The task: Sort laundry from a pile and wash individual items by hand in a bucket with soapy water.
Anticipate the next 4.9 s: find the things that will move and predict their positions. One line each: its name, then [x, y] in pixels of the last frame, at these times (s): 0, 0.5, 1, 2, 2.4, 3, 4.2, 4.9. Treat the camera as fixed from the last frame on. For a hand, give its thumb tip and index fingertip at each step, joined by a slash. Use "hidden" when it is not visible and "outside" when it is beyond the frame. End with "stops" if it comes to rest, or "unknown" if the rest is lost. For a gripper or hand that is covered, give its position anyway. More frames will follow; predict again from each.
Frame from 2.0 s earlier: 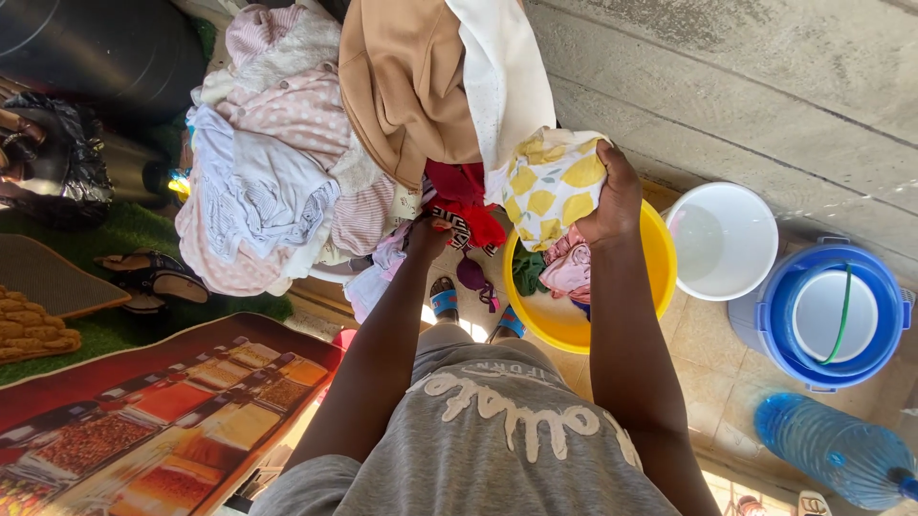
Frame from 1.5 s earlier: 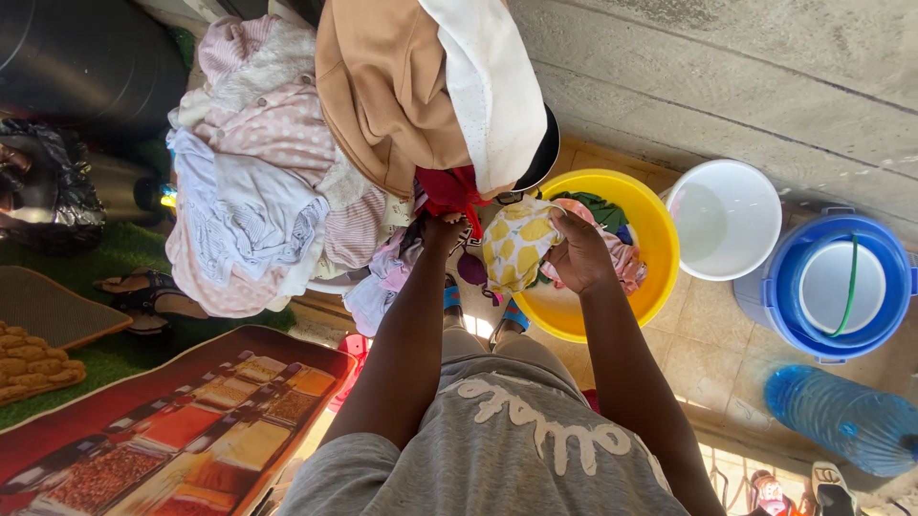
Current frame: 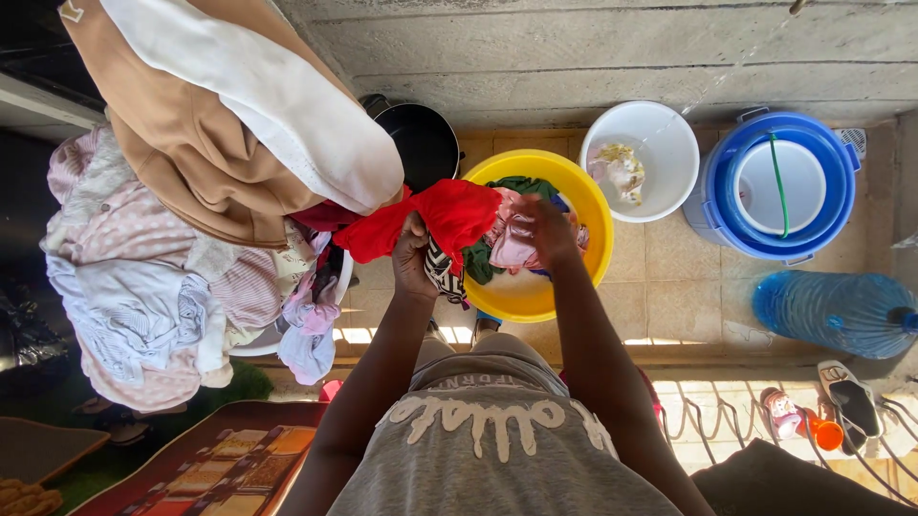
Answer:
red garment with black-and-white patterned band: [438, 222] [489, 234] [589, 190] [494, 227] stops
pink and pale blue baby garment: [311, 304] [311, 304] [311, 304] [310, 302] [314, 302] [397, 232] [626, 186] [627, 168]
left hand: [426, 238]/[418, 232] [450, 243]/[430, 209] [451, 280]/[446, 264] [328, 303]/[281, 302] [299, 286]/[302, 275] [320, 215]/[339, 217] [674, 173]/[661, 148] [689, 146]/[677, 119]
right hand: [536, 197]/[522, 200] [515, 222]/[492, 204] [616, 194]/[597, 171] [408, 263]/[406, 255] [390, 270]/[388, 261] [460, 227]/[450, 223] [759, 24]/outside outside

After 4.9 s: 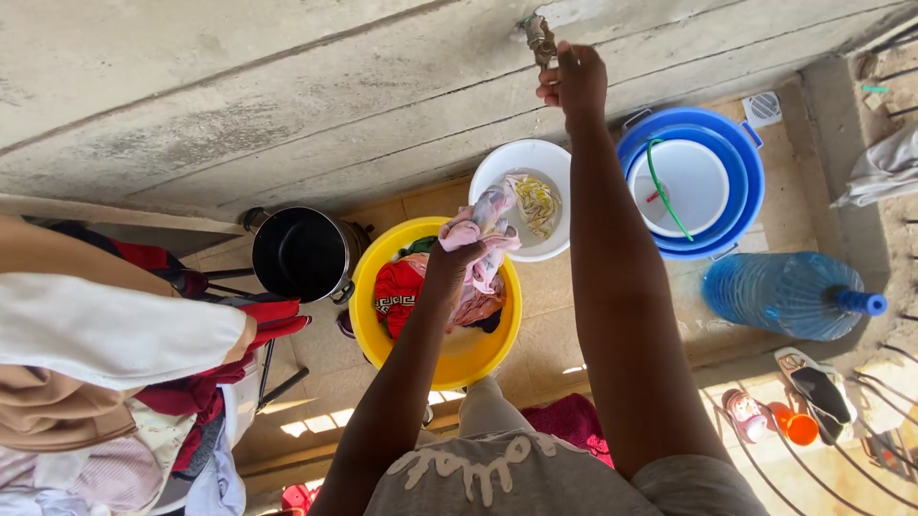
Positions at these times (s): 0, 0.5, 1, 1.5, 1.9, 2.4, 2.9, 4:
pink and pale blue baby garment: [483, 232] [512, 186] [499, 209] stops
metal tap handle: [552, 52] [573, 31] [596, 8] hidden hidden hidden hidden hidden
pale blue-white baby bodysuit: [36, 503] [36, 503] [36, 503] [36, 503] [91, 488] [79, 512] [131, 498] [171, 429]
left hand: [483, 248]/[476, 212] [470, 215]/[462, 190] [335, 343]/[345, 331] [185, 479]/[134, 492] outside outside outside/[153, 511] [79, 483]/[34, 468]
right hand: [563, 44]/[556, 52] [513, 284]/[508, 282] [437, 296]/[433, 296] [299, 380]/[295, 378] [204, 438]/[205, 436] [168, 478]/[172, 472] [133, 481]/[123, 470] [126, 434]/[111, 431]

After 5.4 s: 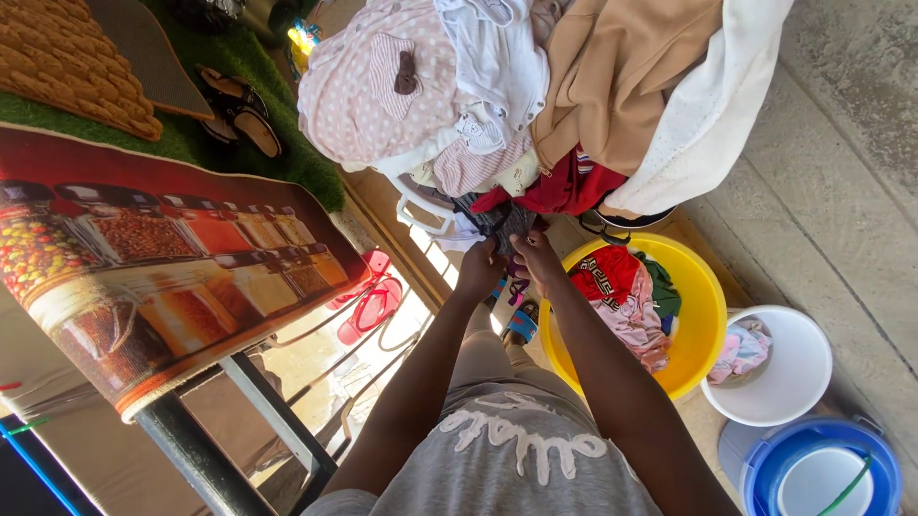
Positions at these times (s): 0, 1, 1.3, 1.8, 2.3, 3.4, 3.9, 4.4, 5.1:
dark grey patterned garment: [503, 226] [698, 360] [657, 338] [567, 311] stops
dark red long-sleeved garment: [491, 199] [491, 199] [491, 199] [491, 199] [491, 199] [491, 199] [491, 199] [478, 213] [492, 223]
small pale lavender garment: [459, 234] [459, 234] [459, 234] [459, 234] [459, 234] [483, 227] [483, 250] stops
left hand: [504, 257]/[495, 252] [669, 388]/[677, 352] [596, 320]/[592, 312] [482, 188]/[462, 133] [473, 148]/[466, 109] [489, 238]/[489, 231] [464, 216]/[439, 195] [433, 219]/[426, 217] [491, 234]/[492, 226]
right hand: [512, 243]/[524, 235] [704, 354]/[707, 334] [675, 338]/[690, 329] [506, 240]/[513, 213] [489, 152]/[472, 100] [512, 132]/[483, 96] [515, 140]/[490, 94] [511, 148]/[480, 111] [511, 151]/[482, 118]

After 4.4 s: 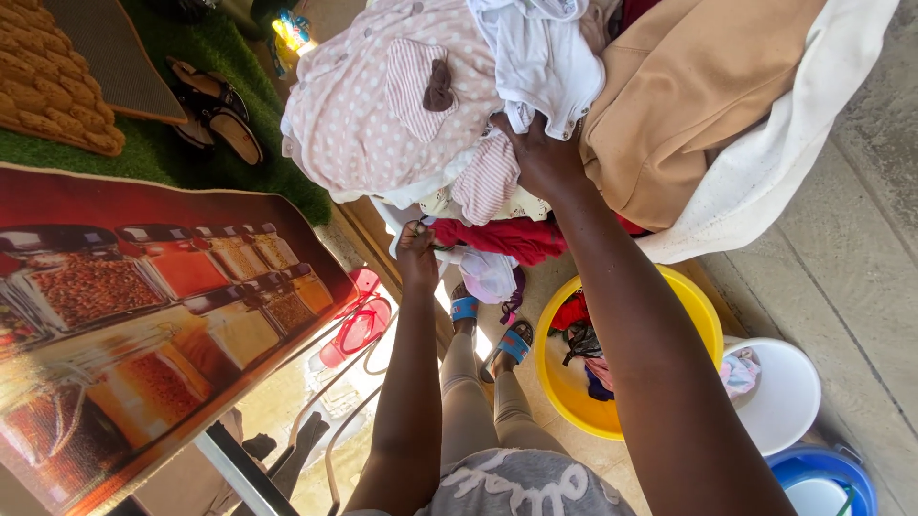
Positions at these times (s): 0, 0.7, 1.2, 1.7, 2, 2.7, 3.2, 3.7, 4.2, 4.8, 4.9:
dark red long-sleeved garment: [495, 236] [499, 238] [502, 70] [486, 66] stops
white shirt: hidden hidden hidden [486, 272] [494, 262] [464, 300] [447, 260] [503, 307] stops
black garment with white lace trim: hidden hidden hidden hidden hidden [565, 284] [565, 284] [548, 257] [529, 292] [526, 270] [526, 295]
left hand: [431, 230]/[424, 227] [494, 246]/[496, 238] [494, 123]/[442, 47] [482, 216]/[473, 199] [491, 230]/[489, 222] [461, 394]/[476, 372] [525, 268]/[510, 236] [494, 249]/[491, 225] [497, 329]/[499, 308] [504, 284]/[495, 264] [506, 327]/[503, 308]
right hand: [527, 155]/[494, 112] [526, 158]/[495, 119] [525, 157]/[504, 117] [500, 198]/[501, 137] [495, 177]/[506, 129] [491, 163]/[488, 123] [497, 186]/[485, 137] [514, 187]/[495, 137] [517, 193]/[495, 147] [553, 254]/[562, 234] [534, 256]/[568, 235]

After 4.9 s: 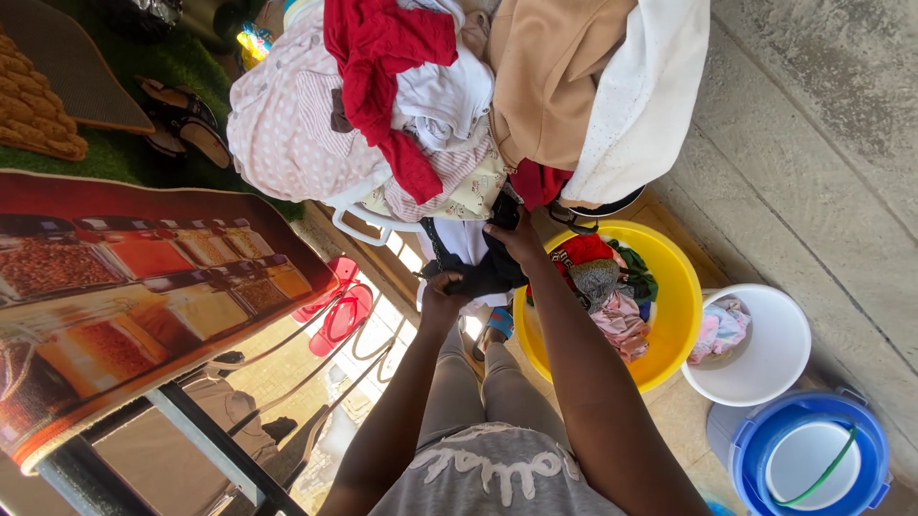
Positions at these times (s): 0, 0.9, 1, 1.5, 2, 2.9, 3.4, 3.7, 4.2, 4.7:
black garment with white lace trim: [480, 262] [583, 307] [604, 299] [593, 284] [601, 326] [617, 314] stops
pink polka-dot garment: [294, 122] [294, 122] [294, 122] [294, 122] [294, 122] [294, 122] [294, 122] [274, 102] [294, 87] [321, 73]
cream garment with small print: [475, 191] [475, 191] [475, 191] [475, 191] [475, 191] [475, 191] [470, 175] [458, 145] [434, 50] [454, 21]
white plastic laundry basket: [369, 218] [369, 218] [369, 218] [369, 218] [369, 218] [369, 218] [411, 197] [392, 158] stops
left hand: [469, 296]/[464, 279] [499, 328]/[508, 325] [499, 326]/[508, 323] [523, 301]/[532, 295] [551, 334]/[571, 292] [457, 228]/[458, 190] [403, 183]/[405, 179] [405, 138]/[323, 90] [411, 98]/[395, 59] [431, 66]/[413, 30]
right hand: [488, 226]/[521, 201] [677, 278]/[653, 251] [704, 277]/[684, 252] [684, 321]/[690, 299] [694, 371]/[711, 340] [591, 281]/[591, 271] [470, 163]/[480, 151] [489, 114]/[480, 116] [479, 27]/[454, 34] outside

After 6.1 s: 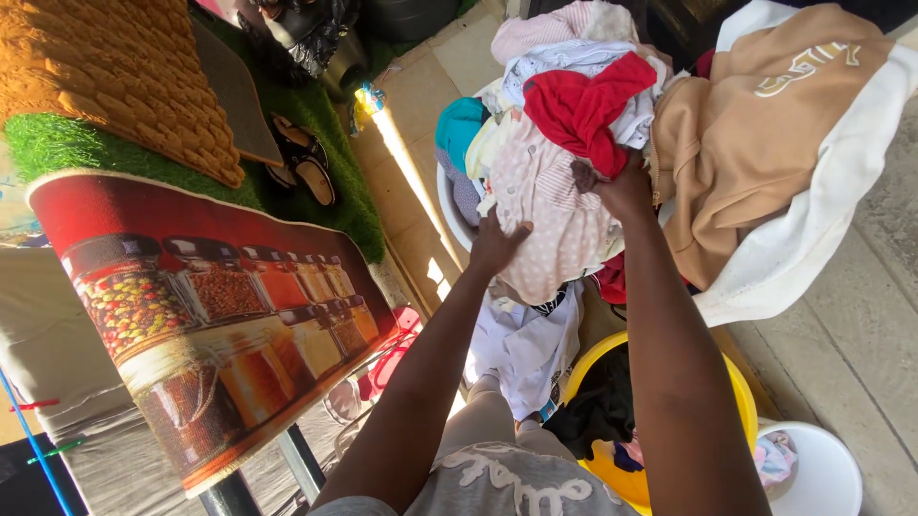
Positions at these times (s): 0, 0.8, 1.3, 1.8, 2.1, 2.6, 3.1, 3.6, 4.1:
white shirt: [521, 344] [521, 344] [521, 344] [521, 344] [521, 344] [521, 344] [539, 364] [645, 400] [703, 454]
black garment with white lettering: [551, 302] [551, 302] [551, 302] [551, 302] [551, 302] [551, 302] [568, 324] [592, 355] [579, 341]
pink polka-dot garment: [552, 208] [561, 206] [589, 240] stops
white plastic laundry basket: [473, 215] [479, 240] [479, 240] [479, 240] hidden hidden hidden hidden hidden
left hand: [531, 227]/[492, 202] [560, 256]/[519, 222] [557, 309]/[550, 291] [607, 418]/[602, 406] [597, 442]/[587, 426] [573, 388]/[564, 353] [553, 372]/[553, 368] [673, 464]/[668, 445] [654, 456]/[658, 448]
right hand: [576, 175]/[629, 144] [595, 281]/[617, 253] [670, 377]/[671, 360] [727, 481]/[717, 467] [683, 488]/[674, 476] [645, 423]/[638, 413] [651, 414]/[644, 401] [678, 437]/[682, 419] [793, 511]/[779, 482]

